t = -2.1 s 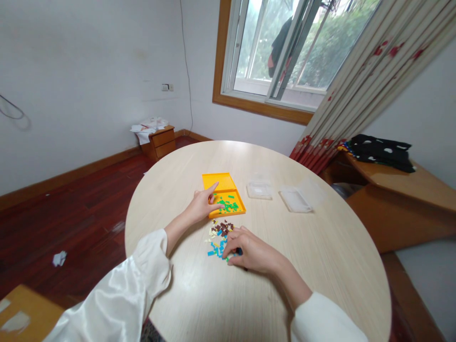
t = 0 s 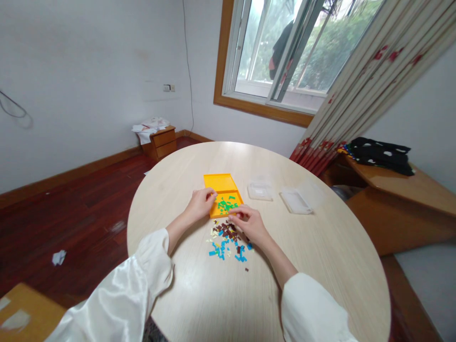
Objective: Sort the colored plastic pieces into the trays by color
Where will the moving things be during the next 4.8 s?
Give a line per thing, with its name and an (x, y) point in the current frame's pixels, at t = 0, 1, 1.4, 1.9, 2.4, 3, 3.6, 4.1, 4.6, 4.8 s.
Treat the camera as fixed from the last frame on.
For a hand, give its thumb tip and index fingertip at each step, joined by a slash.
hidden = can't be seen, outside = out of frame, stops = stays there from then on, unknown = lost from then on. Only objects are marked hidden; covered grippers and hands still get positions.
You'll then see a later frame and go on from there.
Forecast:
left hand: (216, 196)/(217, 197) (213, 202)/(212, 204) (212, 202)/(214, 204) (206, 202)/(209, 202) (206, 199)/(207, 199) (206, 199)/(207, 199) (206, 196)/(204, 188) (207, 198)/(215, 188) (206, 194)/(208, 177) (207, 193)/(209, 176)
right hand: (229, 216)/(228, 215) (220, 248)/(218, 252) (244, 202)/(243, 203) (240, 208)/(237, 207) (219, 263)/(212, 234) (246, 232)/(240, 234) (246, 229)/(239, 228) (237, 216)/(240, 199) (235, 213)/(240, 194) (235, 213)/(239, 194)

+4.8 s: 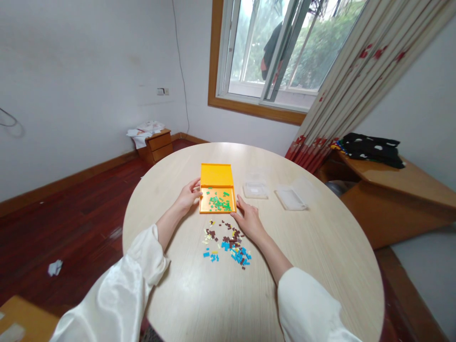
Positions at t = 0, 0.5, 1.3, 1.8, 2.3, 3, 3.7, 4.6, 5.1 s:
yellow hinged plastic case: (217, 190) (217, 190) (215, 197) (215, 195) (207, 186) (203, 183) stops
clear plastic tray: (256, 192) (256, 192) (256, 192) (256, 192) (255, 191) (233, 208) stops
pile of mixed colored plastic pieces: (227, 244) (227, 244) (227, 244) (227, 244) (227, 244) (227, 244) (219, 244) (231, 248) (235, 251)
left hand: (202, 194)/(204, 178) (203, 193)/(204, 179) (197, 189)/(200, 184) (212, 207)/(215, 193) (204, 196)/(205, 188) (200, 194)/(202, 186) (199, 193)/(203, 189) (204, 196)/(208, 198) (212, 220)/(217, 224)
right hand: (231, 213)/(235, 194) (231, 213)/(229, 197) (236, 214)/(245, 189) (236, 212)/(236, 194) (262, 202)/(261, 192) (239, 215)/(235, 216) (204, 245)/(204, 220) (230, 239)/(222, 235) (246, 262)/(248, 279)

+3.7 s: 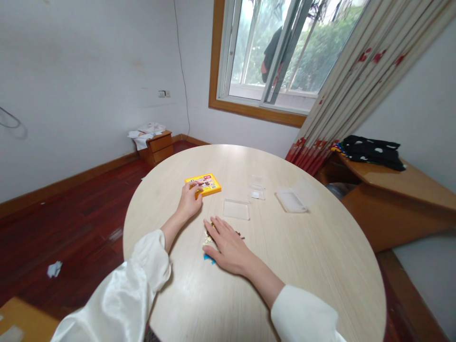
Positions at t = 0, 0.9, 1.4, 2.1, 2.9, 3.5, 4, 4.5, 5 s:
pile of mixed colored plastic pieces: (219, 246) (231, 251) (236, 253) stops
brown rectangular plastic piece: hidden hidden hidden hidden (243, 236) (249, 206) (239, 207) stops
small brown plastic piece: hidden (219, 224) (219, 224) (219, 224) (224, 223) (224, 222) (223, 203) (230, 204) (229, 204)
left hand: (199, 195)/(204, 191) (204, 198)/(209, 201) (213, 222)/(218, 226) (221, 221)/(227, 221) (219, 224)/(225, 227) (225, 220)/(224, 225) (221, 202)/(221, 210) (228, 206)/(232, 202) (226, 203)/(228, 208)
right hand: (205, 247)/(204, 222) (231, 241)/(223, 238) (247, 265)/(249, 282) (248, 225)/(244, 226) (244, 235)/(243, 238) (251, 209)/(247, 205) (251, 207)/(245, 202) (236, 222)/(232, 222) (229, 226)/(230, 228)

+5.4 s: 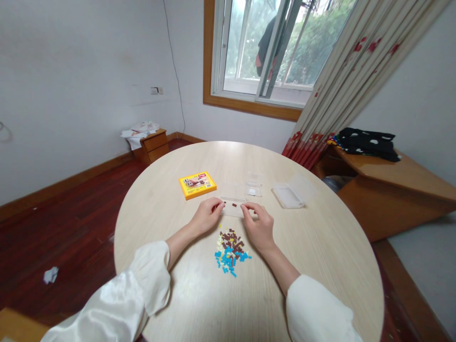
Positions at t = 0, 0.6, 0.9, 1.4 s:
left hand: (223, 204)/(224, 211) (229, 220)/(229, 222) (232, 230)/(232, 231) (227, 216)/(228, 217)
right hand: (243, 207)/(241, 208) (248, 205)/(244, 195) (248, 205)/(242, 197) (241, 219)/(234, 221)

